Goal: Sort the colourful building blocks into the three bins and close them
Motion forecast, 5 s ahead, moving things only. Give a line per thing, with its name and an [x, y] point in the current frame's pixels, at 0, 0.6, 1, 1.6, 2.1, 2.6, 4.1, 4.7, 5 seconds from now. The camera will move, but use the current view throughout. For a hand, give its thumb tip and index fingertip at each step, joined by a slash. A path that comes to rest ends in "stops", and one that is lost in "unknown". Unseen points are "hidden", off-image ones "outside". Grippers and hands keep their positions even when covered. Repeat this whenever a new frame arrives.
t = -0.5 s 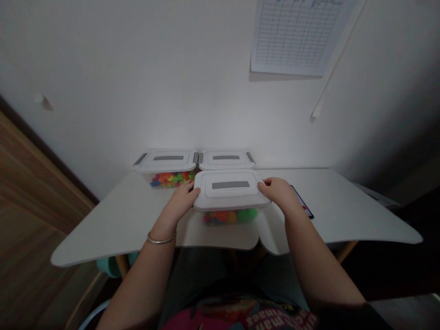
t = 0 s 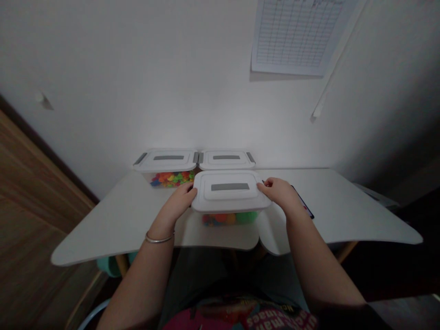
clear bin of colourful blocks with white lid: [230, 197] [231, 197] [230, 197] [230, 197] [230, 197] [230, 197] [288, 162] [281, 165] [277, 164]
left hand: [199, 190]/[206, 188] [199, 188]/[200, 187] [200, 190]/[202, 179] [200, 189]/[198, 173] [205, 188]/[201, 173] [198, 188]/[201, 181] [188, 177]/[178, 164] [189, 179]/[182, 166] [192, 178]/[184, 166]
right hand: [259, 185]/[264, 191] [262, 188]/[258, 189] [262, 190]/[255, 180] [262, 188]/[264, 178] [249, 186]/[265, 176] [242, 189]/[244, 177] [287, 174]/[283, 174] [279, 168]/[277, 167] [272, 168]/[270, 167]

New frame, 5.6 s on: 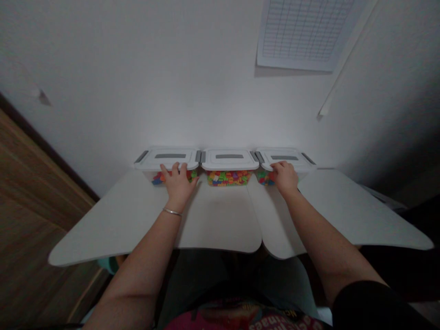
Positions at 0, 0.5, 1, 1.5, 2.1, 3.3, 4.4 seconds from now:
black smartphone with lit screen: [302, 206] [302, 206] [302, 206] [297, 201] [285, 200] stops
left hand: [197, 177]/[186, 164] [211, 173]/[208, 159] [214, 181]/[209, 162] [218, 201]/[219, 187] [217, 202]/[216, 190] stops
right hand: [276, 170]/[271, 166] [275, 171]/[270, 165] [290, 177]/[293, 170] [293, 210]/[312, 202] [278, 213]/[290, 206] [280, 212]/[289, 209] [279, 212]/[289, 209]

